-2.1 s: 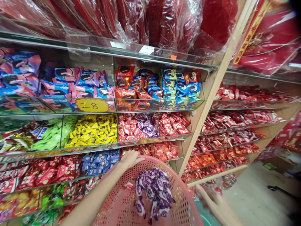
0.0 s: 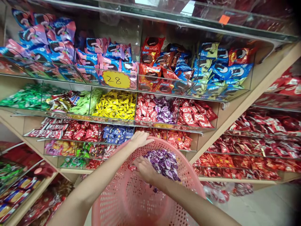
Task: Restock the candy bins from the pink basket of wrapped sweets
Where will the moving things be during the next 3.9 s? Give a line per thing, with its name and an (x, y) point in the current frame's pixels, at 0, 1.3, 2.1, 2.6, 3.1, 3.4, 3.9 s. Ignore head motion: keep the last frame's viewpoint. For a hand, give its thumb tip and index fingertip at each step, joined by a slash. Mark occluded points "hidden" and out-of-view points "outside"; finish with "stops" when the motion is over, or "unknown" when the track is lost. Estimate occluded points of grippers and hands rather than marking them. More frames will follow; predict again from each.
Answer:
pink plastic basket: (147, 188) (148, 167) (148, 166) (149, 169) (145, 179) (144, 178) (147, 171)
red and white wrapped candy: (136, 163) (136, 157) (136, 157) (136, 157) hidden hidden hidden
red and white wrapped candy: hidden hidden (150, 104) (160, 111) (136, 158) (134, 158) hidden
left hand: (155, 140)/(147, 139) (149, 137)/(143, 136) (149, 136)/(142, 136) (149, 137)/(143, 136) stops
right hand: (135, 171)/(133, 167) (152, 116)/(150, 110) (149, 103)/(151, 101) (157, 113)/(159, 106) (133, 174)/(135, 167) (130, 174)/(132, 167) (144, 177)/(142, 173)

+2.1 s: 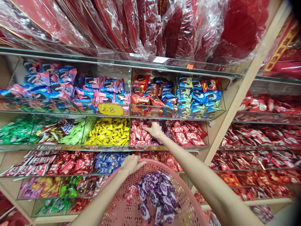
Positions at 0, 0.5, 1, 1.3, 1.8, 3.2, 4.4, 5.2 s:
pink plastic basket: (148, 200) (149, 204) (145, 221) (144, 219) (147, 207) (146, 194) (144, 217) (145, 215)
red and white wrapped candy: (145, 127) (154, 135) (134, 191) (132, 191) hidden hidden hidden hidden
red and white wrapped candy: hidden hidden hidden hidden hidden (135, 122) (146, 177) (130, 188)
right hand: (143, 126)/(145, 124) (152, 138)/(153, 130) (130, 214)/(133, 204) (127, 214)/(129, 204) (145, 217)/(141, 211) (134, 122)/(136, 120) (148, 181)/(147, 175) (125, 192)/(132, 184)

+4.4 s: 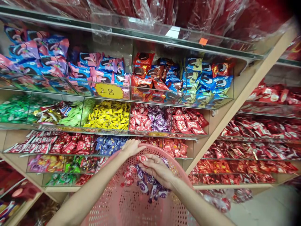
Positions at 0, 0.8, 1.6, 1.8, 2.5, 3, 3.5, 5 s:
pink plastic basket: (140, 191) (141, 190) (147, 183) (145, 184) (147, 185) (145, 187) (143, 196) (143, 187)
red and white wrapped candy: (143, 159) (128, 168) hidden hidden hidden hidden hidden hidden
red and white wrapped candy: hidden hidden hidden hidden hidden (151, 122) (146, 155) hidden
right hand: (145, 162)/(144, 157) (124, 171)/(130, 165) (152, 124)/(149, 117) (150, 125)/(147, 119) (148, 125)/(147, 120) (151, 124)/(149, 119) (148, 158)/(144, 151) (141, 188)/(138, 181)

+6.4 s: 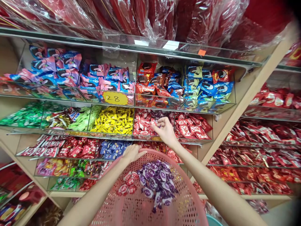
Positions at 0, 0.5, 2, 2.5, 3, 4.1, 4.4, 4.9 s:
pink plastic basket: (148, 193) (148, 208) (149, 217) (146, 221) (146, 214) (148, 199) (148, 199) (146, 202)
red and white wrapped candy: (154, 124) (143, 175) hidden hidden hidden hidden hidden hidden
right hand: (153, 126)/(157, 123) (144, 179)/(143, 172) (150, 193)/(149, 191) (162, 202)/(158, 198) (145, 175)/(149, 170) (142, 124)/(144, 123) (141, 126)/(143, 123) (144, 122)/(145, 123)

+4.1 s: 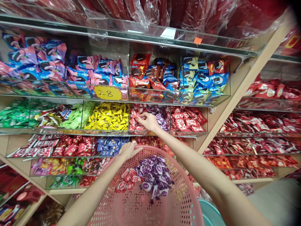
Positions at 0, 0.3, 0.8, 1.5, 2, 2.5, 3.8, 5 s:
pink plastic basket: (146, 191) (146, 191) (144, 194) (144, 200) (145, 200) (146, 188) (146, 186) (144, 184)
red and white wrapped candy: (139, 117) (138, 119) (140, 117) (142, 150) (133, 164) hidden (143, 140) (124, 177)
right hand: (138, 119)/(140, 118) (137, 122)/(139, 118) (140, 118)/(141, 118) (144, 154)/(142, 146) (138, 170)/(131, 167) (132, 162)/(130, 160) (142, 142)/(143, 138) (124, 182)/(125, 176)

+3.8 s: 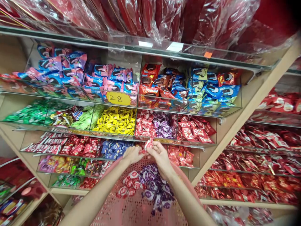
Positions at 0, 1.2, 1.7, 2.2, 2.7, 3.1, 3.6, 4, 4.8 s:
pink plastic basket: (148, 195) (147, 191) (148, 184) (148, 184) (149, 180) (148, 179) (146, 177) (148, 183) (145, 205)
red and white wrapped candy: (149, 145) (127, 182) hidden hidden hidden hidden hidden hidden hidden
red and white wrapped candy: hidden hidden hidden hidden hidden hidden hidden (152, 131) (132, 179)
right hand: (148, 147)/(149, 144) (127, 187)/(128, 181) (128, 181)/(135, 184) (126, 180)/(132, 187) (132, 168)/(136, 181) (146, 117)/(149, 118) unknown

